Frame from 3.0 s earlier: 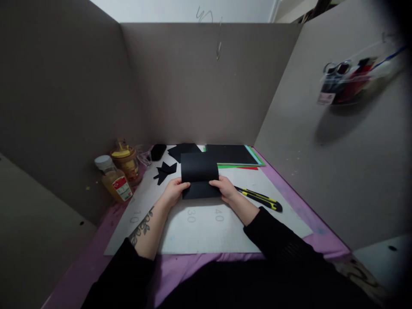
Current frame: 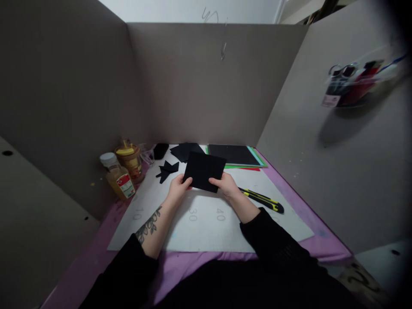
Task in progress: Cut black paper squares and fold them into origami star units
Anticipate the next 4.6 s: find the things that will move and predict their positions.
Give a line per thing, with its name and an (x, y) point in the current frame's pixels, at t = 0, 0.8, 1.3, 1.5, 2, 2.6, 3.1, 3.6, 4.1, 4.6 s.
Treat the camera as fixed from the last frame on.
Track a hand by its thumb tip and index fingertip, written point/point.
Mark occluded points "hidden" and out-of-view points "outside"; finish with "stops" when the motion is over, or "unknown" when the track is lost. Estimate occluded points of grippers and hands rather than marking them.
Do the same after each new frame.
folded black paper sheet: (204, 172) (204, 167) (202, 172) (202, 172) (199, 171) (202, 172) (200, 171) (199, 173) (201, 174) (193, 166)
left hand: (192, 177)/(190, 177) (179, 170)/(178, 171) (191, 176)/(193, 176) (191, 176)/(191, 176) (188, 174)/(191, 175) (191, 176)/(191, 175) (187, 176)/(184, 170) (191, 179)/(188, 174) (192, 178)/(189, 171) (192, 176)/(193, 174)
right hand: (209, 179)/(210, 174) (206, 177)/(208, 172) (209, 176)/(210, 174) (211, 174)/(212, 175) (211, 176)/(212, 176) (211, 177)/(212, 176) (212, 176)/(212, 172) (209, 178)/(209, 174) (212, 176)/(218, 166) (198, 182)/(200, 183)

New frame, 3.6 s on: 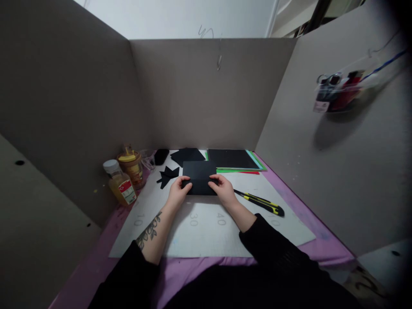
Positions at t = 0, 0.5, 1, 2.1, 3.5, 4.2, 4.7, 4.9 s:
folded black paper sheet: (200, 178) (201, 178) (194, 171) (201, 167) (165, 166) (169, 168) (182, 170) (189, 173)
black paper square: (187, 155) (187, 155) (187, 155) (187, 155) (189, 151) (186, 150) (186, 143) (187, 152)
right hand: (209, 182)/(209, 178) (212, 181)/(217, 170) (198, 187)/(201, 187) (205, 182)/(206, 180) (199, 158)/(203, 153) (197, 155)/(199, 146) (202, 165)/(198, 168) (200, 174)/(199, 171)

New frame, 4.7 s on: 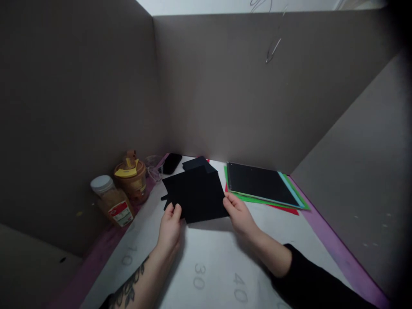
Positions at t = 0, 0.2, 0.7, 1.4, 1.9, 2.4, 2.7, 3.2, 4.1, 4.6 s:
folded black paper sheet: (194, 197) (203, 203) (209, 215) (208, 211) (205, 224) (214, 206) (210, 212) (205, 207) (204, 207) (196, 202)
black paper square: (210, 191) (207, 202) (211, 215) (211, 211) (207, 225) (216, 207) (212, 212) (217, 202) (225, 186) (207, 170)
left hand: (183, 203)/(184, 201) (190, 208)/(190, 203) (197, 217)/(197, 206) (195, 210)/(194, 210) (184, 204)/(186, 205) (200, 218)/(194, 223) (199, 216)/(194, 215) (191, 209)/(186, 212) (189, 207)/(185, 210) (184, 204)/(180, 207)
right hand: (222, 197)/(216, 197) (219, 211)/(216, 202) (220, 218)/(222, 203) (219, 220)/(219, 217) (217, 227)/(217, 224) (225, 215)/(224, 211) (221, 221)/(220, 215) (228, 211)/(223, 218) (242, 192)/(238, 192) (226, 166)/(222, 169)

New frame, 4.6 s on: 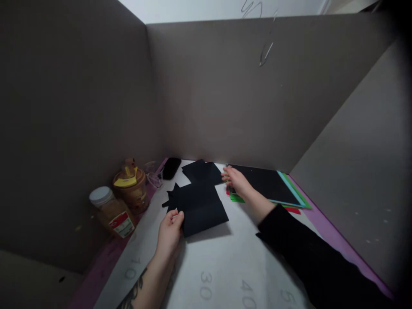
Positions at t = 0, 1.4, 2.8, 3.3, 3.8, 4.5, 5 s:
folded black paper sheet: (198, 208) (246, 214) (248, 214) (251, 209) (245, 216) (237, 220) (238, 223)
black paper square: (207, 174) (215, 213) stops
left hand: (187, 211)/(183, 214) (236, 242)/(235, 246) (228, 240)/(225, 246) (218, 233)/(220, 223) (223, 233)/(214, 210) (228, 237)/(223, 236) (226, 232)/(220, 241)
right hand: (226, 169)/(223, 173) (238, 244)/(240, 244) (262, 235)/(263, 232) (263, 232)/(267, 231) (261, 233)/(264, 232) (254, 234)/(257, 236) (256, 235)/(260, 237)

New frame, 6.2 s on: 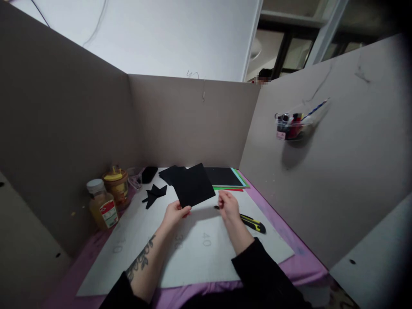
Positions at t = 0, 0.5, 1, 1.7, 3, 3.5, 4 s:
folded black paper sheet: (193, 186) (190, 209) (190, 206) (186, 204) (185, 206) (186, 206) hidden
yellow and black utility knife: (248, 221) (237, 216) (223, 205) (221, 206) (220, 207) (220, 207) (222, 210)
left hand: (192, 208)/(188, 208) (183, 217)/(177, 199) (195, 221)/(194, 204) (195, 222)/(193, 203) (193, 215)/(194, 207) (192, 213)/(194, 207) unknown
right hand: (221, 190)/(223, 196) (235, 219)/(232, 211) (221, 207)/(216, 203) (219, 208)/(213, 202) (218, 212)/(211, 208) (219, 212)/(214, 212) (221, 214)/(217, 213)

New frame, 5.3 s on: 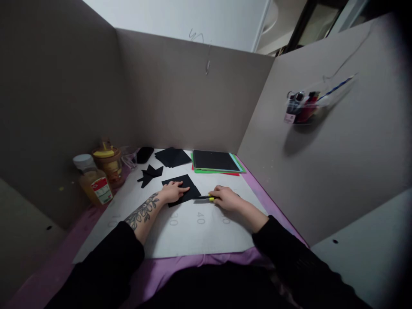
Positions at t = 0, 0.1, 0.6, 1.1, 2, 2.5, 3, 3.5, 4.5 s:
yellow and black utility knife: (218, 199) (218, 188) (213, 185) (215, 199) (208, 201) (190, 209) (232, 187) (238, 193) (238, 193)
left hand: (183, 193)/(188, 187) (182, 193)/(186, 183) (184, 194)/(186, 182) (185, 194)/(188, 189) (183, 195)/(188, 189) (183, 195)/(187, 190) (181, 204)/(178, 187) (177, 184)/(174, 186) (177, 182)/(181, 181)
right hand: (215, 199)/(209, 195) (215, 191)/(209, 186) (209, 187)/(207, 187) (212, 201)/(208, 199) (204, 203)/(202, 201) (187, 213)/(186, 210) (230, 189)/(228, 187) (195, 179)/(193, 176) (196, 183)/(198, 178)

